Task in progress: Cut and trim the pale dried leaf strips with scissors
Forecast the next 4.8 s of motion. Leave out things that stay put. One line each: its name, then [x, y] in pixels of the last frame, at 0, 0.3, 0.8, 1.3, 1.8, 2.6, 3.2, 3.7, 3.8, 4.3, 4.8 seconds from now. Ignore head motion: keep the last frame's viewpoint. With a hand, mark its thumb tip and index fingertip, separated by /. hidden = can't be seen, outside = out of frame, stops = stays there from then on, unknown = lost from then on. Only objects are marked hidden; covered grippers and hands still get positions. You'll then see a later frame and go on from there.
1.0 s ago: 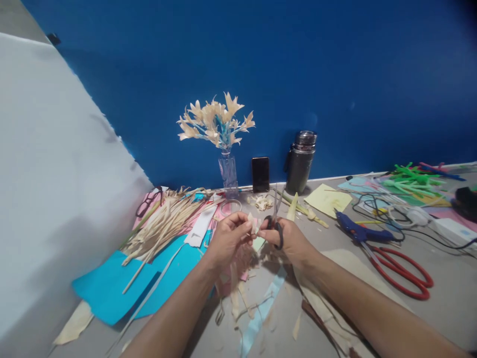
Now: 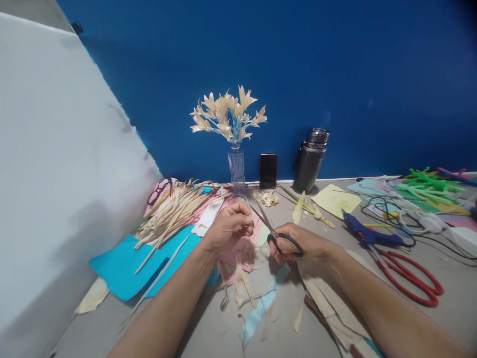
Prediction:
black-handled scissors: [274, 234] [272, 227] [275, 226] [276, 226] [278, 228] [268, 230] [269, 245] [273, 229] [275, 227] [267, 234] [262, 246]
small pale dried leaf piece: [252, 221] [257, 220] [260, 257] [263, 253] [263, 248] [249, 225] [239, 238] [256, 250] [258, 242] [240, 220] [240, 219]
left hand: [257, 221]/[250, 217] [261, 220]/[255, 218] [258, 261]/[258, 260] [258, 260]/[259, 261] [258, 247]/[252, 248] [255, 219]/[249, 223] [241, 236]/[244, 214] [257, 248]/[260, 225] [259, 240]/[259, 225] [248, 223]/[241, 228] [245, 219]/[240, 226]
right hand: [274, 248]/[277, 257] [268, 237]/[272, 249] [266, 236]/[271, 240] [268, 244]/[269, 239] [268, 243]/[271, 236] [262, 238]/[263, 249] [275, 265]/[272, 269] [259, 249]/[263, 240] [260, 243]/[265, 237] [260, 244]/[263, 254] [257, 261]/[266, 273]

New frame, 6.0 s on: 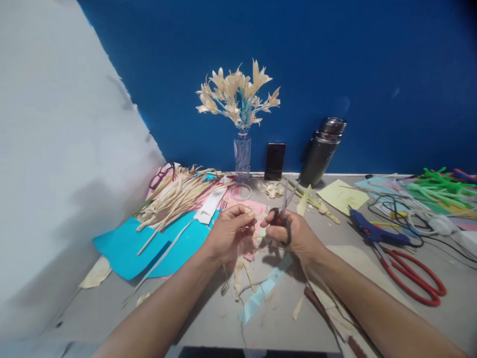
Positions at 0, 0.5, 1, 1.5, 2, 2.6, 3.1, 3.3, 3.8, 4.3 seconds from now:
black-handled scissors: [282, 216] [286, 217] [284, 218] [279, 222] [263, 234] [264, 236] [278, 219] [289, 217] [287, 218] [285, 217]
small pale dried leaf piece: [253, 214] [266, 228] [268, 236] [268, 245] [248, 210] [250, 213] [258, 224] [266, 223] [269, 234] [272, 236]
left hand: [258, 215]/[251, 220] [267, 223]/[259, 228] [272, 235]/[263, 236] [273, 241]/[265, 242] [251, 208]/[244, 213] [254, 210]/[246, 214] [260, 215]/[251, 220] [267, 222]/[259, 227] [272, 228]/[261, 234] [272, 231]/[266, 234]
right hand: [264, 231]/[267, 224] [270, 229]/[274, 222] [270, 233]/[274, 228] [271, 241]/[272, 233] [259, 241]/[260, 257] [254, 247]/[269, 263] [261, 235]/[264, 226] [267, 229]/[272, 223] [269, 232]/[273, 225] [270, 234]/[274, 226]

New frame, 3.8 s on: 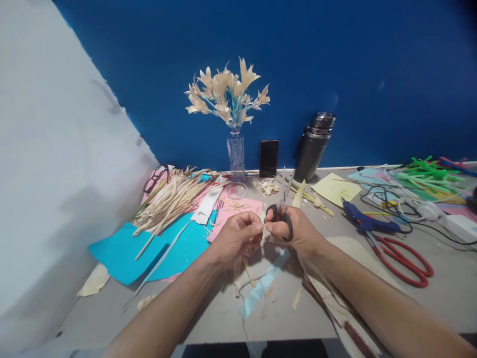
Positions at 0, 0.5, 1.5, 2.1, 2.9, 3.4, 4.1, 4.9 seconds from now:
black-handled scissors: [281, 214] [279, 212] [282, 213] [279, 213] [266, 220] [257, 233] [257, 233] [260, 229]
small pale dried leaf piece: [264, 230] [267, 232] [261, 229] [266, 236] [249, 219] [243, 211] stops
left hand: [266, 224]/[257, 230] [267, 227]/[262, 231] [265, 228]/[265, 231] [268, 236]/[261, 237] [252, 215]/[244, 217] [248, 209]/[238, 215] [249, 211]/[239, 215] [251, 215]/[244, 214]
right hand: [264, 228]/[268, 221] [265, 230]/[269, 222] [265, 228]/[269, 223] [269, 232]/[268, 225] [260, 224]/[258, 238] [252, 240]/[258, 259] [250, 240]/[262, 259] [258, 233]/[258, 254]

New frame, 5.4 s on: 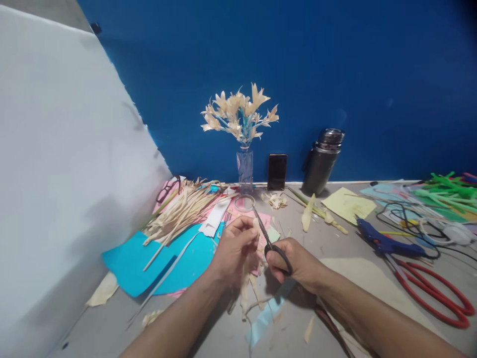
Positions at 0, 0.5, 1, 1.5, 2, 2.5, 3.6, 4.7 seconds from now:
black-handled scissors: [271, 247] [282, 234] [289, 230] [267, 254] [268, 254] [268, 254] [287, 233] [285, 229]
small pale dried leaf piece: [256, 228] [265, 248] [271, 244] [249, 227] [249, 225] [249, 223] [267, 249] [271, 248]
left hand: [261, 230]/[255, 229] [264, 245]/[257, 250] [270, 241]/[263, 243] [255, 229]/[250, 234] [256, 229]/[250, 235] [256, 229]/[249, 234] [271, 242]/[260, 247] [273, 243]/[266, 248]
right hand: [263, 257]/[279, 274] [270, 243]/[272, 253] [270, 239]/[276, 236] [262, 265]/[266, 281] [259, 268]/[275, 283] [262, 265]/[273, 281] [268, 247]/[273, 239] [273, 246]/[275, 234]

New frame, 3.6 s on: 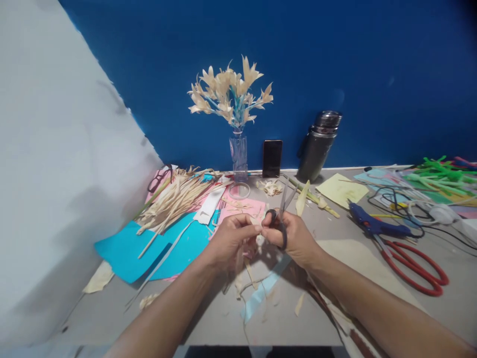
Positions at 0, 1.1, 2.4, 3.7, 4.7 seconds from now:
black-handled scissors: [279, 218] [278, 214] [287, 210] [284, 212] [271, 230]
small pale dried leaf piece: [259, 234] [264, 233] [269, 227] [267, 231] [271, 235]
left hand: [263, 227]/[253, 232] [266, 228]/[259, 233] [270, 228]/[263, 235] [268, 226]/[264, 232] [269, 242]/[266, 245]
right hand: [260, 231]/[266, 224] [266, 231]/[268, 220] [279, 223]/[272, 221] [272, 221]/[272, 217] [267, 255]/[268, 245]

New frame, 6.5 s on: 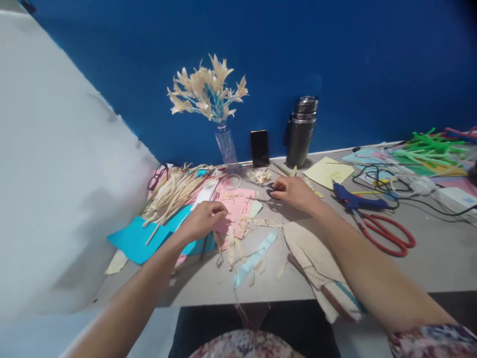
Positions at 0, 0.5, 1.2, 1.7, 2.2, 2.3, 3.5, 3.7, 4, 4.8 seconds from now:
black-handled scissors: [270, 189] [257, 208] [259, 208] [258, 215] hidden hidden hidden hidden hidden hidden
long pale dried leaf strip: [230, 249] [229, 253] [247, 216] [241, 216] [245, 217] [246, 218] [243, 216] [245, 219] [245, 218] [244, 214]
left hand: [227, 212]/[228, 219] [237, 233]/[233, 236] [244, 203]/[240, 201] [239, 203]/[236, 202] [244, 213]/[246, 215] [244, 215]/[247, 219] [232, 206]/[238, 201] [240, 215]/[243, 217] [236, 213]/[236, 218] [246, 213]/[239, 221]
right hand: [273, 193]/[274, 191] [266, 210]/[266, 213] [261, 211]/[266, 215] [253, 207]/[253, 210] [250, 213]/[253, 217] [251, 214]/[253, 217] [254, 216]/[257, 224] [251, 216]/[255, 224] [251, 216]/[256, 227] [251, 211]/[254, 219]

